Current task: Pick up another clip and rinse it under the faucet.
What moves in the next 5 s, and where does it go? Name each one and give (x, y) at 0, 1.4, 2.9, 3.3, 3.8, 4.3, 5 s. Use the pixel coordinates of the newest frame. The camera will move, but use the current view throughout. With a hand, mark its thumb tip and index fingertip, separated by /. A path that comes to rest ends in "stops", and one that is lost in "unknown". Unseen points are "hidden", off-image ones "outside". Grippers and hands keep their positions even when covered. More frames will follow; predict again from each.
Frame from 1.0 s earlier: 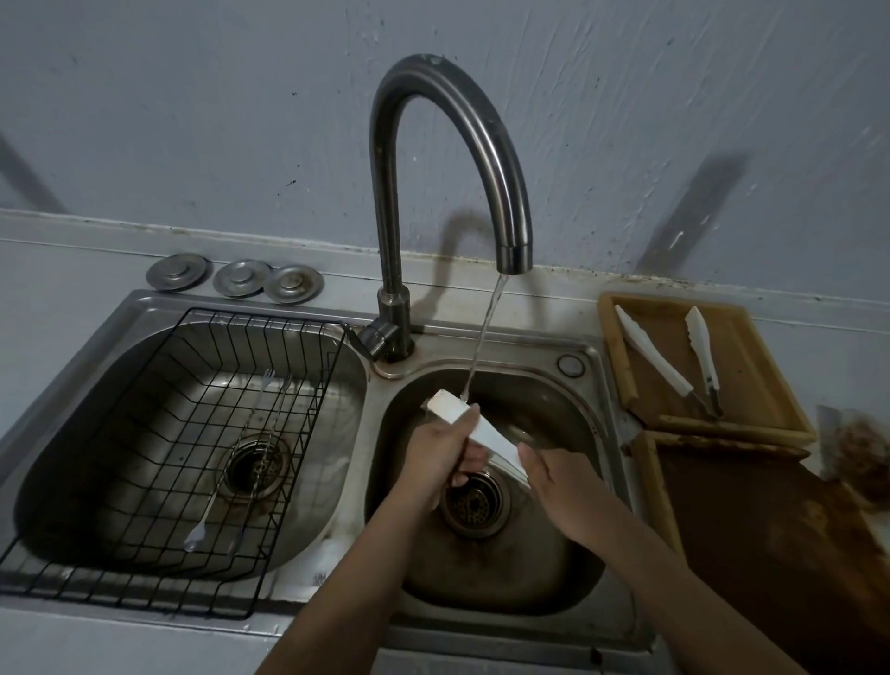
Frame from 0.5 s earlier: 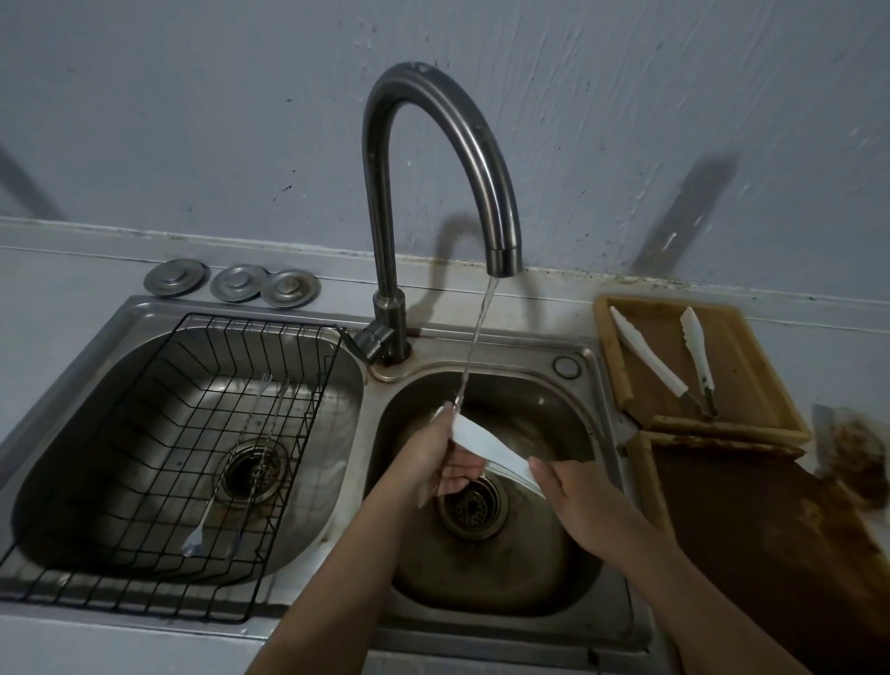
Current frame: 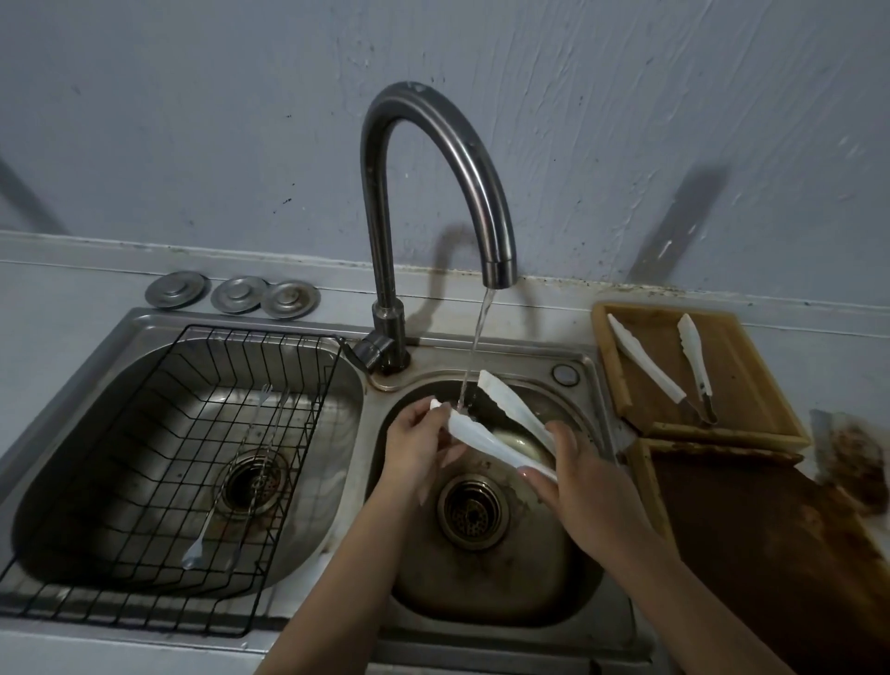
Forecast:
white plastic tongs: (515, 440) (525, 445) (492, 424) (510, 431) (470, 421) (456, 415) (480, 432)
left hand: (451, 409)/(451, 406) (487, 408)/(474, 375) (419, 360)/(441, 357) (468, 372)/(486, 377) (438, 431)/(456, 411) (446, 436)/(462, 420) (454, 355)/(457, 361)
right hand: (520, 461)/(541, 414) (541, 457)/(550, 485) (511, 435)/(512, 444) (537, 436)/(540, 477) (485, 378)/(490, 394) (441, 371)/(457, 375) (467, 383)/(467, 450)

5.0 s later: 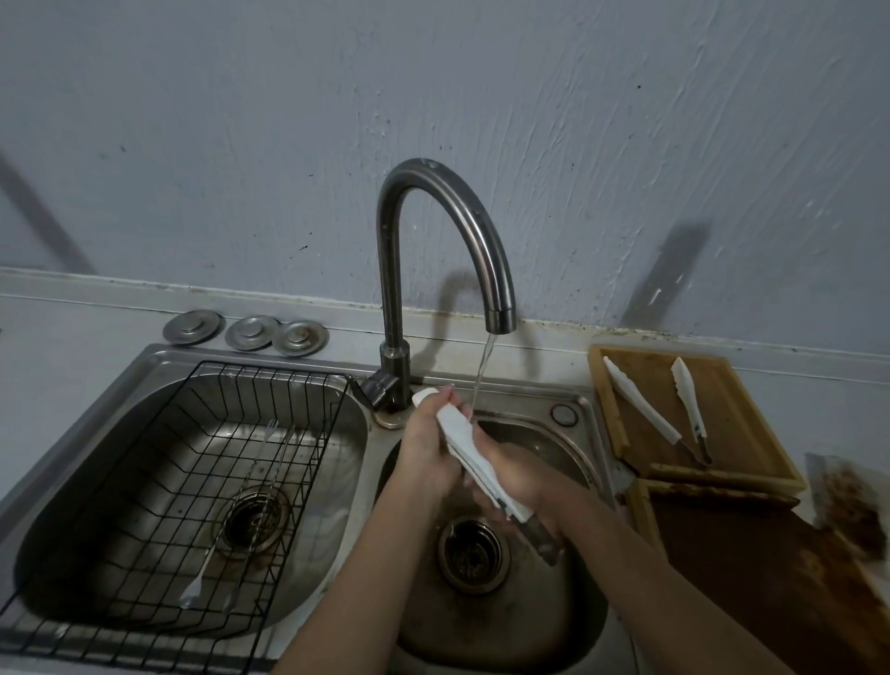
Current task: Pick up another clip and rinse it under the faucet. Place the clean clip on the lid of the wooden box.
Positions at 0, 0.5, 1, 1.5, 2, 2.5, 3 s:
white plastic tongs: (481, 469) (467, 445) (480, 433) (475, 470) (512, 481) (657, 380) (697, 402)
left hand: (457, 394)/(460, 400) (367, 403)/(326, 406) (362, 380)/(353, 374) (367, 380)/(357, 368) (382, 401)/(357, 372) (563, 428)/(565, 437) (612, 451)/(625, 438)
right hand: (469, 421)/(469, 487) (463, 404)/(448, 453) (486, 400)/(469, 455) (452, 447)/(457, 475) (489, 451)/(494, 496) (645, 386)/(649, 377) (674, 409)/(717, 392)

